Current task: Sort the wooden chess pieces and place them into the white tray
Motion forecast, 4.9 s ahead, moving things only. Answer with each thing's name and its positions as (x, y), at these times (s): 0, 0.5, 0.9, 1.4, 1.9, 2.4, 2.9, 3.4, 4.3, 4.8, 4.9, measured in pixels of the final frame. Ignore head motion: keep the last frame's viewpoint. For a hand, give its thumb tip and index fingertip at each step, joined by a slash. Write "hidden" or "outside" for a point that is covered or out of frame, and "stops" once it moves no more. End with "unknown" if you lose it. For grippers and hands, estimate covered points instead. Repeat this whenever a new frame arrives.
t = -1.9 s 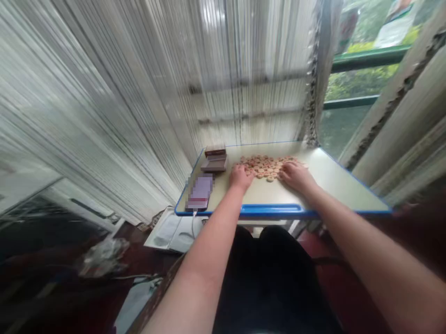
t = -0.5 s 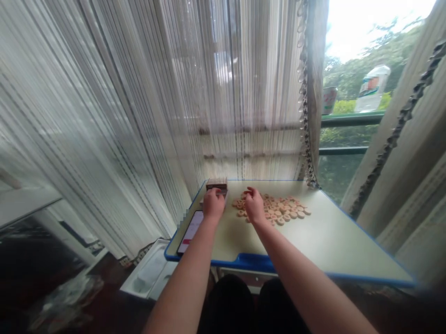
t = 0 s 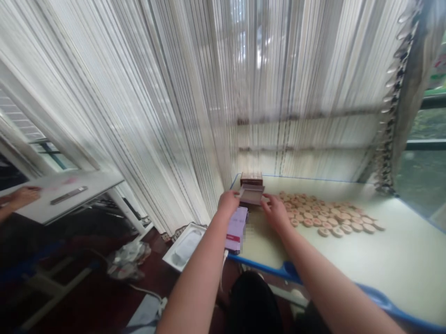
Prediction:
white square cardboard tray: (252, 196) (252, 196) (254, 193) (271, 205) (336, 244) (338, 249) stops
left hand: (238, 198)/(240, 195) (239, 202)/(242, 199) (239, 197)/(243, 194) (258, 202)/(255, 197) (308, 231)/(309, 221) (311, 220)/(311, 218) (316, 193)/(318, 192) (320, 204)/(320, 205) (328, 212)/(323, 212) (324, 209)/(321, 212) (322, 206)/(319, 210)
right hand: (263, 199)/(262, 195) (262, 206)/(258, 205) (267, 202)/(263, 201) (296, 223)/(290, 223) (375, 273)/(366, 272) (382, 255)/(374, 250) (345, 204)/(342, 200) (344, 213)/(338, 209) (343, 208)/(340, 209) (345, 209)/(341, 209) (346, 210)/(341, 210)

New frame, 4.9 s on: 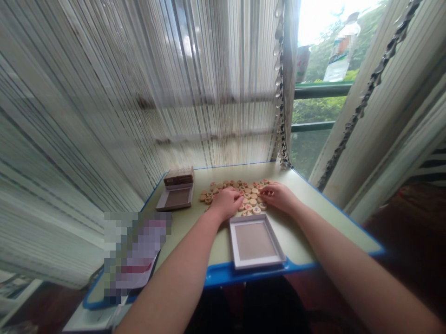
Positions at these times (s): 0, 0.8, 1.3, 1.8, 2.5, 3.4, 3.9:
right hand: (263, 195)/(260, 196) (261, 199)/(260, 201) (259, 202)/(259, 201) (258, 194)/(264, 204) (259, 192)/(258, 196) (252, 201)/(253, 202) (252, 199)/(254, 198)

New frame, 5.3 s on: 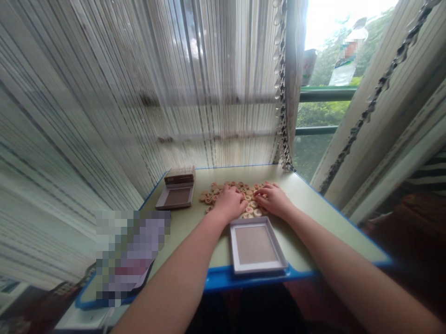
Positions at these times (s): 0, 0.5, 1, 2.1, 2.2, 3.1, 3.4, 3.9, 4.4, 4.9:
left hand: (249, 202)/(245, 203) (248, 201)/(246, 200) (239, 202)/(247, 202) (236, 196)/(239, 196) (235, 196)/(238, 197) (240, 195)/(239, 194) (240, 196)/(240, 193) (237, 196)/(241, 197) (234, 197)/(240, 197) (233, 195)/(239, 195)

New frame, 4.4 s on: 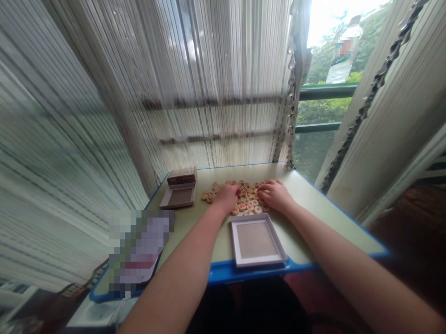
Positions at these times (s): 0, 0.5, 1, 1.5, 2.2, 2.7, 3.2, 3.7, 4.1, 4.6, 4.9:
left hand: (235, 195)/(240, 195) (234, 193)/(239, 193) (233, 201)/(232, 202) (234, 199)/(232, 200) (234, 197)/(233, 195) (232, 196)/(233, 196) (225, 192)/(228, 191) (223, 195)/(224, 195) (228, 194)/(230, 192) stops
right hand: (259, 191)/(258, 192) (260, 191)/(258, 191) (260, 191)/(259, 191) (259, 193)/(259, 193) (260, 192)/(258, 191) (270, 189)/(263, 187) (277, 188)/(275, 187) (270, 191)/(266, 191) stops

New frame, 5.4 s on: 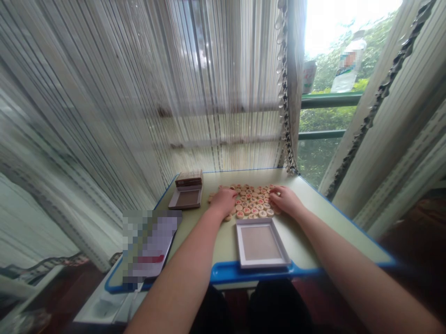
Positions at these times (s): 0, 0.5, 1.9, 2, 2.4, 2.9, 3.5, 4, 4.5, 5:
left hand: (236, 196)/(239, 197) (235, 196)/(237, 198) (234, 197)/(238, 197) (233, 197)/(238, 198) (222, 190)/(226, 188) (227, 193)/(228, 191) (228, 194)/(228, 194) (227, 196)/(229, 194) (225, 200)/(229, 200) (227, 200)/(232, 200)
right hand: (272, 194)/(269, 194) (270, 194)/(268, 194) (270, 194)/(268, 194) (270, 194)/(268, 194) (272, 193)/(270, 192) (272, 195)/(269, 194) (272, 195)/(270, 193) (253, 224)/(247, 224) (241, 209)/(240, 211) (242, 207)/(243, 206)

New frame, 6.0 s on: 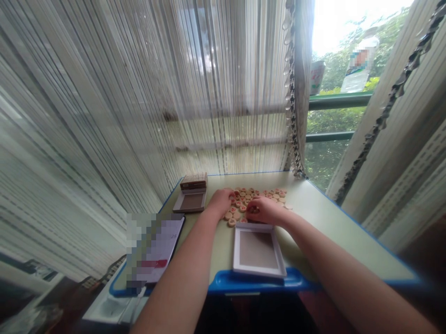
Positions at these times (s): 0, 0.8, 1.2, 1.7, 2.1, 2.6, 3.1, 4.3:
left hand: (230, 200)/(235, 196) (233, 200)/(239, 200) (236, 201)/(241, 201) (237, 214)/(241, 212) (241, 208)/(241, 208) (241, 203)/(241, 205) (243, 201)/(243, 203) (251, 203)/(251, 201)
right hand: (248, 215)/(246, 213) (253, 202)/(248, 201) (259, 197)/(256, 196) (259, 197)/(257, 198) (259, 199)/(259, 201) (264, 201)/(258, 198) (270, 196)/(264, 192) (260, 195)/(258, 193)

